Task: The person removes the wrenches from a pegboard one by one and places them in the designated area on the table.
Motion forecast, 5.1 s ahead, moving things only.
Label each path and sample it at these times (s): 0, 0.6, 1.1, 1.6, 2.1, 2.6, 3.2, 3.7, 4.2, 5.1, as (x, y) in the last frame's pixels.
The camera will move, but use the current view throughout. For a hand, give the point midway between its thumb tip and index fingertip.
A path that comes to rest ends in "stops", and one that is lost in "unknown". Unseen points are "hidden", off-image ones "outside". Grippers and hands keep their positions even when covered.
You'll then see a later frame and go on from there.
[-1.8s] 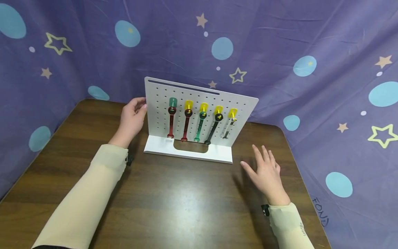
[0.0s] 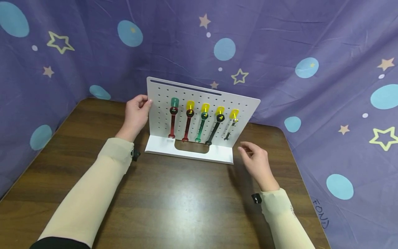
right hand: (234, 146) (230, 139) (228, 135) (226, 132) (224, 131) (225, 132) (225, 135) (226, 136) stops

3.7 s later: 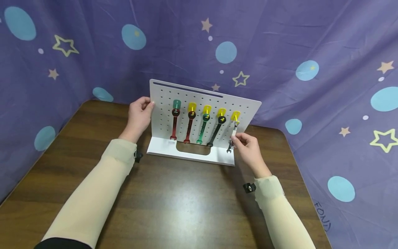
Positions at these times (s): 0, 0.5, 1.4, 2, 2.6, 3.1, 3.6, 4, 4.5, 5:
small silver wrench: (233, 137) (234, 138) (235, 138) (235, 139) (236, 138) (238, 139) (244, 143) (246, 146) (251, 149) (252, 152)
right hand: (228, 138) (228, 138) (230, 138) (230, 137) (231, 136) (234, 137) (239, 141) (241, 144) (245, 148) (247, 150)

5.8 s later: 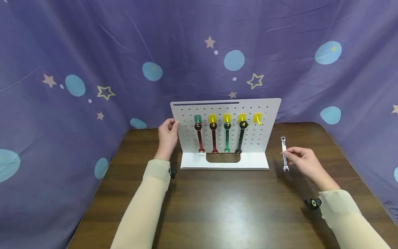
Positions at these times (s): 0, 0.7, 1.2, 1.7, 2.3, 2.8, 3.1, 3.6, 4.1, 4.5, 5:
small silver wrench: (284, 154) (285, 159) (285, 161) (285, 162) (285, 163) (284, 164) (285, 166) (284, 168) stops
right hand: (279, 153) (280, 157) (280, 160) (280, 161) (279, 162) (279, 163) (280, 165) (280, 167) stops

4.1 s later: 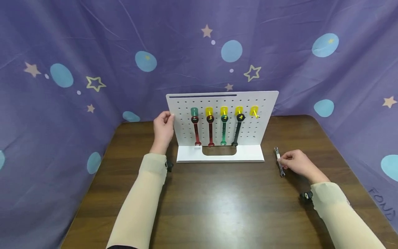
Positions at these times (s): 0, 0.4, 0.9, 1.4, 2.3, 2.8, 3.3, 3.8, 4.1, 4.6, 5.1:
right hand: (274, 162) (275, 162) (275, 162) (277, 163) (276, 165) (277, 163) (274, 153) (270, 150) (266, 147) (262, 145) (258, 144)

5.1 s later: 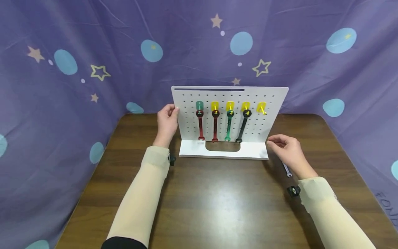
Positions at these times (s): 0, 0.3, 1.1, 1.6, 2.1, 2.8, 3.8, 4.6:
right hand: (264, 142) (262, 140) (256, 138) (252, 134) (247, 132) (241, 127) (239, 128) (241, 130)

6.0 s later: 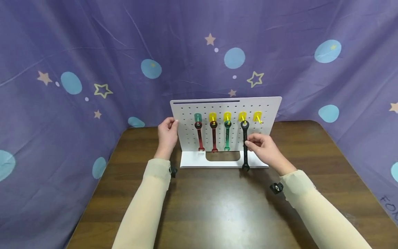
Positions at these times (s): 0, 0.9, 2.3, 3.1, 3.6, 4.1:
black wrench: (245, 145) (245, 146) (247, 146) (253, 147) (257, 150) (263, 154)
right hand: (241, 143) (241, 142) (242, 143) (247, 143) (253, 146) (259, 149)

